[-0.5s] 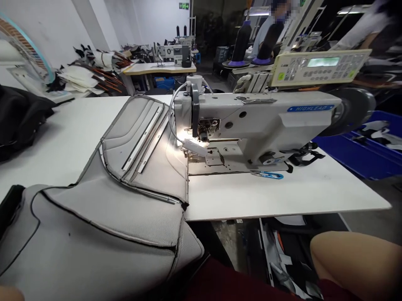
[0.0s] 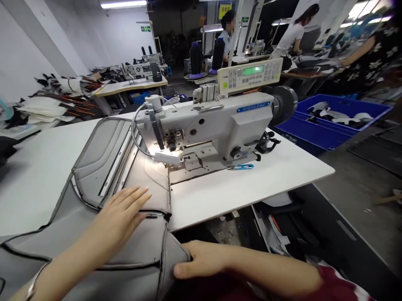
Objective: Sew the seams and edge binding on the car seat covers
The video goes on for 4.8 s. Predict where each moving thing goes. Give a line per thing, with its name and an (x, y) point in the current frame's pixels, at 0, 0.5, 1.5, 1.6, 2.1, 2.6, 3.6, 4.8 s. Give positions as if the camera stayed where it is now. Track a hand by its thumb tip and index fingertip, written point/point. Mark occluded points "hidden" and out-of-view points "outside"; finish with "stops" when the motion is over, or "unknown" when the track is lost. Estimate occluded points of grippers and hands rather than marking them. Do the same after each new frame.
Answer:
grey car seat cover: (97, 213) (102, 216) (107, 210) (108, 210) (111, 200) (109, 196) (111, 186) (118, 179)
left hand: (145, 211)/(156, 193) (165, 196)/(168, 186) (167, 183)/(170, 179) (168, 181)/(169, 178) (169, 173)/(165, 180) (167, 190)/(172, 193) (171, 191)/(171, 184) (163, 172)/(165, 175)
right hand: (166, 274)/(166, 265) (170, 270)/(181, 274) (178, 226)/(174, 214) (179, 221)/(175, 213) (179, 204)/(175, 202) (183, 203)/(177, 202) (179, 193)/(174, 192) (173, 180)/(169, 178)

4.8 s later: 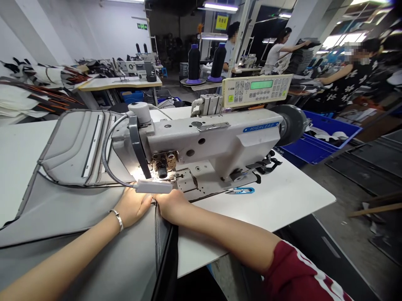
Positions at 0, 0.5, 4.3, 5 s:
grey car seat cover: (91, 199) (87, 197) outside outside
left hand: (150, 196)/(152, 198) (149, 192)/(150, 196) outside (356, 207)/(359, 212)

